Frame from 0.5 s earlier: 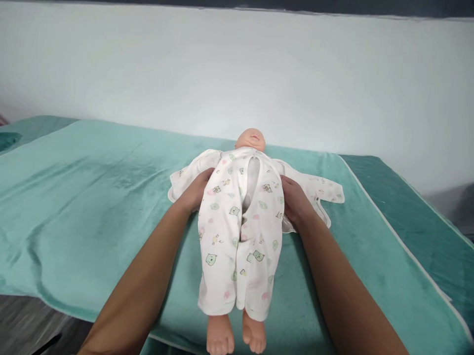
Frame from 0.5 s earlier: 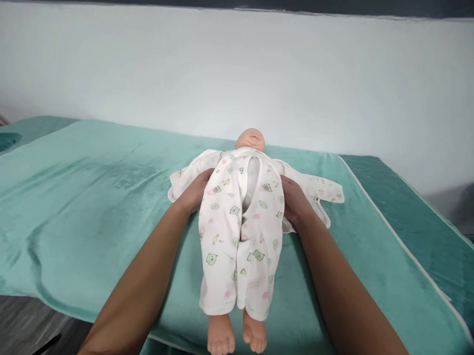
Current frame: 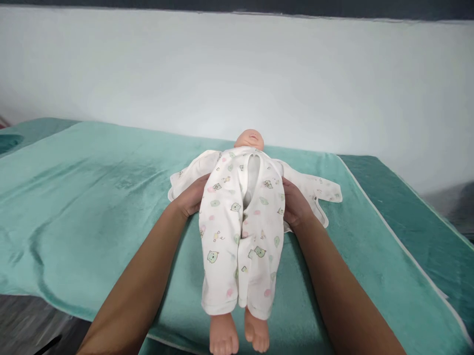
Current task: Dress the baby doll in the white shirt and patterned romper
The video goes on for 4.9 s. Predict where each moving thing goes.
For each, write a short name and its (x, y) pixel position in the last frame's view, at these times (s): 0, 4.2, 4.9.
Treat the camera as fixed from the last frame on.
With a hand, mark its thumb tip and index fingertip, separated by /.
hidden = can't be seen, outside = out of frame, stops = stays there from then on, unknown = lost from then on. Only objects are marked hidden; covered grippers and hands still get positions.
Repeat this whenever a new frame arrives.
patterned romper pants: (241, 229) (241, 241) (240, 234)
right hand: (267, 183)/(265, 176) (262, 187)/(264, 188) (266, 185)/(264, 178)

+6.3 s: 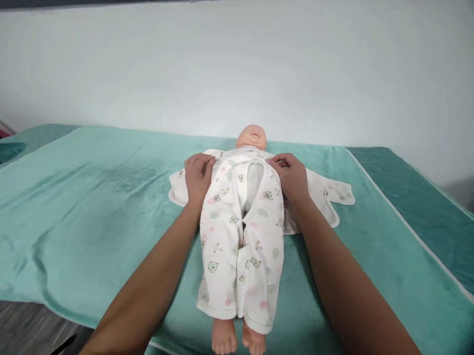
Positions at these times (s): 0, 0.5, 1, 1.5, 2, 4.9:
patterned romper pants: (241, 233) (242, 229) (241, 228) (241, 230) (262, 264) (262, 264)
left hand: (213, 160)/(215, 160) (232, 161)/(228, 162) (226, 150)/(220, 152) (230, 167)/(234, 153) (225, 209)/(227, 193) (230, 237)/(235, 233)
right hand: (268, 159)/(272, 162) (265, 161)/(269, 166) (270, 154)/(274, 156) (274, 161)/(260, 154) (273, 207)/(271, 184) unknown

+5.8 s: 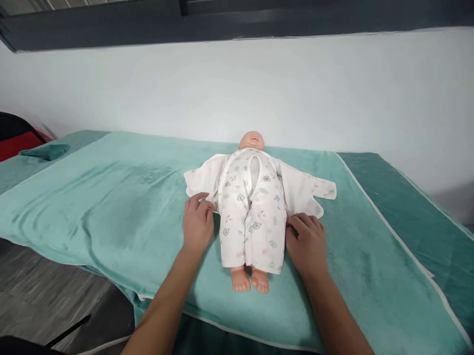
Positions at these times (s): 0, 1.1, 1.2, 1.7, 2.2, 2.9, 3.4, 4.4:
white long-sleeved baby shirt: (292, 186) (267, 175) (264, 173) (244, 174) (246, 171) (246, 175) (249, 179) (252, 185)
left hand: (206, 209)/(214, 211) (200, 207)/(205, 201) (201, 207)/(206, 201) (203, 197)/(197, 192) (204, 174)/(206, 178) (236, 201)/(238, 198) (230, 171)/(233, 176) (247, 145)/(249, 146)
right hand: (291, 224)/(285, 228) (251, 198)/(255, 198) (251, 198)/(255, 201) (251, 160)/(253, 152) (250, 173)/(263, 168) (263, 183)/(263, 184) (262, 174)/(267, 181) (261, 147)/(263, 154)

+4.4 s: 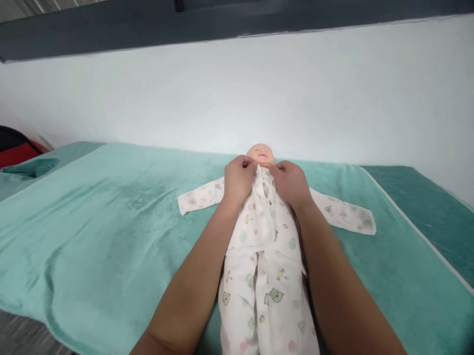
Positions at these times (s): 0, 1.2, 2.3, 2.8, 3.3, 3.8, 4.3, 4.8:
left hand: (254, 164)/(256, 165) (264, 161)/(264, 170) (253, 171)/(265, 169) (251, 177)/(261, 170) (251, 174)/(259, 170) (258, 175)/(265, 168) (257, 175)/(266, 172) (262, 181)/(261, 183)
right hand: (271, 166)/(275, 175) (264, 170)/(261, 171) (274, 169)/(270, 176) (269, 183)/(261, 177) (260, 194)/(258, 173) (264, 191)/(267, 187) (270, 188)/(269, 195) (273, 183)/(271, 189)

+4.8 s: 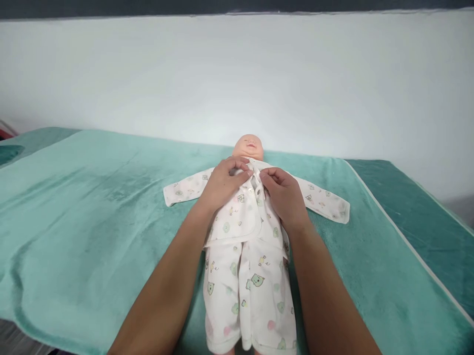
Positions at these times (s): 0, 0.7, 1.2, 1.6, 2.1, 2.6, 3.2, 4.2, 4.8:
left hand: (250, 171)/(249, 173) (249, 170)/(249, 176) (251, 168)/(251, 180) (249, 166)/(251, 171) (250, 173)/(248, 176) (254, 170)/(248, 182) (250, 175)/(247, 180) (251, 177)/(250, 183) (255, 190)/(248, 193)
right hand: (261, 173)/(259, 179) (258, 171)/(257, 175) (252, 177)/(255, 175) (251, 177)/(254, 175) (250, 179)/(253, 174) (248, 184)/(252, 176) (248, 189)/(253, 175) (261, 200)/(268, 198) (269, 189)/(271, 197)

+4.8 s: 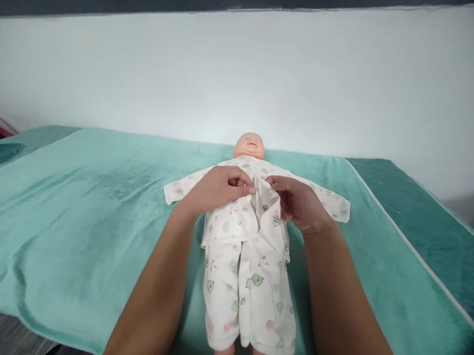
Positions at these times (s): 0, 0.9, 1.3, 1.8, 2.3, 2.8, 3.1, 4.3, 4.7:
left hand: (255, 189)/(249, 191) (258, 195)/(254, 192) (253, 193)/(249, 184) (252, 193)/(250, 185) (256, 195)/(252, 185) (255, 197)/(250, 185) (253, 200)/(251, 187) (231, 159)/(229, 159) (235, 166)/(245, 155)
right hand: (270, 188)/(272, 195) (255, 195)/(258, 195) (253, 200)/(257, 196) (254, 201)/(256, 195) (251, 208)/(253, 196) (253, 193)/(253, 191) (261, 181)/(260, 182) (274, 170)/(279, 170) (308, 150)/(299, 184)

